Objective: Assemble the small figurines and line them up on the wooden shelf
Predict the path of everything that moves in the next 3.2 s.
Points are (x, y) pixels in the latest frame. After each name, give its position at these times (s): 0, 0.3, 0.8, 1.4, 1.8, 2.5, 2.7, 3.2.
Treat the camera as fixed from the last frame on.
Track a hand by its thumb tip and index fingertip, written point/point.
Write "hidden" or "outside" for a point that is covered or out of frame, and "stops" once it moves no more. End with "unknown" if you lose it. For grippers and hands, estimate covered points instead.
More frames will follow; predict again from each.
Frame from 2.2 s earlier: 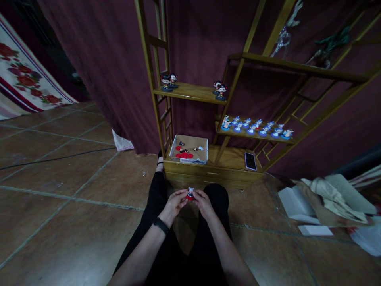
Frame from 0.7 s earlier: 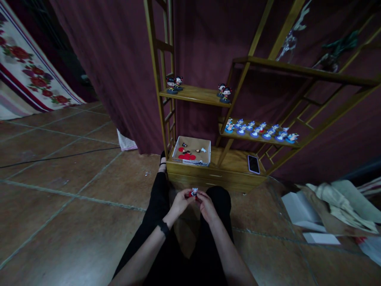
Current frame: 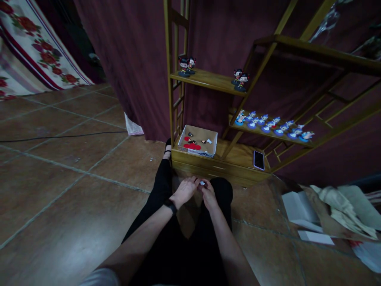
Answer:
white-haired figurine on red base: (202, 184) (203, 183) (203, 184) (197, 181) (196, 182) (192, 185) stops
left hand: (198, 187)/(202, 182) (197, 187)/(202, 183) (196, 188)/(202, 185) (199, 187)/(200, 183) (197, 183)/(197, 181) (194, 183)/(193, 181) stops

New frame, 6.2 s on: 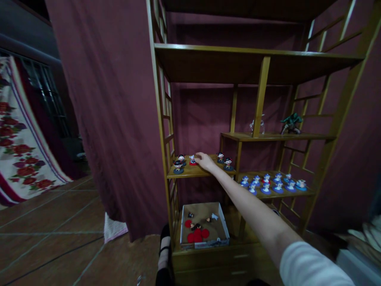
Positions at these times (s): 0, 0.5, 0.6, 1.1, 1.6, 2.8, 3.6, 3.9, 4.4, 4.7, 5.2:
white-haired figurine: (214, 217) (214, 217) (214, 217) (214, 217) (214, 217) hidden (213, 224) (212, 223) (219, 233) (220, 244) (217, 253)
red round base: (205, 234) (205, 234) (205, 234) (205, 234) hidden (224, 226) (212, 224) (208, 225) (208, 245) (214, 254) (216, 268)
right hand: (195, 160)/(194, 156) (225, 230)/(222, 230) (224, 231)/(222, 230) (227, 223)/(224, 221) (225, 223)/(221, 222) (226, 222)/(224, 221) (217, 222)/(213, 220) (216, 228)/(213, 225) (222, 238)/(221, 233) (224, 252)/(223, 244) (220, 263)/(218, 253)

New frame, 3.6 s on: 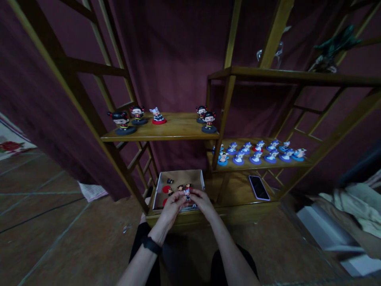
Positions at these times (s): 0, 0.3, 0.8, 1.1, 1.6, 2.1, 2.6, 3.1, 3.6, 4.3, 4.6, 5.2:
white-haired figurine: (188, 194) (185, 194) (191, 204) (190, 215) (185, 224) (185, 227) (188, 227) (185, 230) (186, 226) (184, 241) (184, 244) (182, 238)
red round base: (185, 194) (181, 195) (177, 215) (181, 226) (180, 240) (180, 242) (183, 239) (183, 240) (183, 239) (183, 234) (185, 255) (184, 249)
left hand: (188, 197)/(187, 194) (181, 200)/(179, 196) (172, 222)/(171, 221) (177, 235)/(178, 236) (174, 245)/(174, 250) (174, 246)/(175, 252) (176, 245)/(177, 250) (176, 245)/(177, 248) (178, 246)/(179, 249) (177, 265)/(180, 256) (179, 260)/(179, 261) (179, 250)/(182, 252)
right hand: (189, 195)/(186, 192) (185, 202)/(183, 198) (190, 214)/(190, 207) (188, 232)/(190, 221) (180, 244)/(182, 231) (180, 248)/(183, 235) (184, 248)/(186, 235) (182, 252)/(183, 240) (184, 245)/(184, 234) (191, 254)/(187, 240) (191, 262)/(186, 250) (188, 260)/(185, 250)

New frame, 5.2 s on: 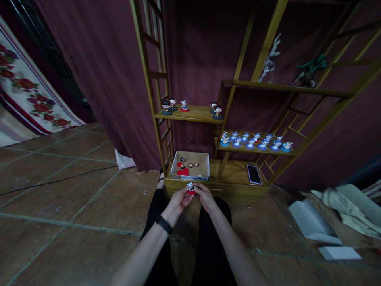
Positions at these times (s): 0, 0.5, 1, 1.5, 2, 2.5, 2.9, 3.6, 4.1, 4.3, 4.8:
white-haired figurine: (190, 188) (193, 191) (189, 190) (188, 189) (188, 189) (187, 190) (185, 190) (186, 193) (186, 196) stops
red round base: (191, 192) (192, 186) (190, 195) (189, 194) (188, 195) (187, 196) (185, 196) (187, 200) (188, 204) stops
left hand: (189, 187)/(191, 189) (191, 192)/(190, 187) (189, 190)/(189, 190) (188, 192)/(188, 189) (188, 191)/(188, 189) (186, 191)/(186, 191) (183, 193)/(184, 191) (186, 197)/(183, 195) (188, 200)/(184, 199) stops
right hand: (195, 188)/(193, 186) (198, 189)/(196, 183) (195, 190)/(193, 187) (191, 191)/(189, 190) (190, 190)/(189, 191) (190, 190)/(190, 193) (189, 193)/(187, 192) (189, 196)/(189, 195) stops

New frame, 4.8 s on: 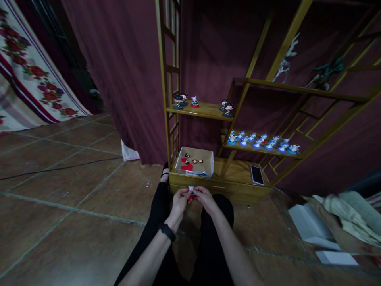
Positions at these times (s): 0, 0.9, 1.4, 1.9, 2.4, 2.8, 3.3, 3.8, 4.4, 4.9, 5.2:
white-haired figurine: (191, 190) (195, 185) (197, 185) (197, 185) (195, 182) (196, 183) (193, 184) (194, 184) (194, 186) (196, 190) (194, 191)
red round base: (192, 196) (195, 191) (195, 181) (197, 188) (196, 188) (197, 189) (194, 189) (195, 190) (194, 189) (196, 184) (195, 186)
left hand: (192, 192)/(190, 192) (194, 187)/(192, 186) (196, 187)/(194, 182) (195, 185)/(194, 184) (194, 185)/(194, 183) (195, 186)/(195, 184) (196, 189)/(194, 185) (194, 187)/(193, 184) (192, 187)/(192, 184) (194, 188)/(193, 185) (193, 189)/(193, 187)
right hand: (194, 191)/(193, 191) (198, 187)/(197, 186) (202, 186)/(200, 182) (202, 184)/(200, 182) (201, 185)/(198, 184) (200, 185)/(198, 186) (198, 188)/(197, 185) stops

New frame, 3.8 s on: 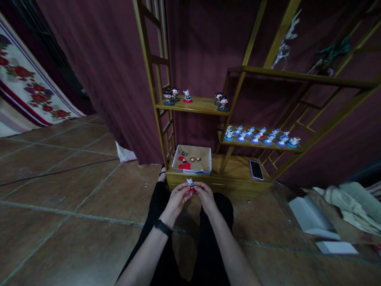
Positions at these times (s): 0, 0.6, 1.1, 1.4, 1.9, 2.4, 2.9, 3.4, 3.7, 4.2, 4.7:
white-haired figurine: (190, 184) (190, 187) (192, 191) (190, 192) (188, 185) (189, 186) (188, 185) (187, 185) (190, 185) (189, 186) (189, 189)

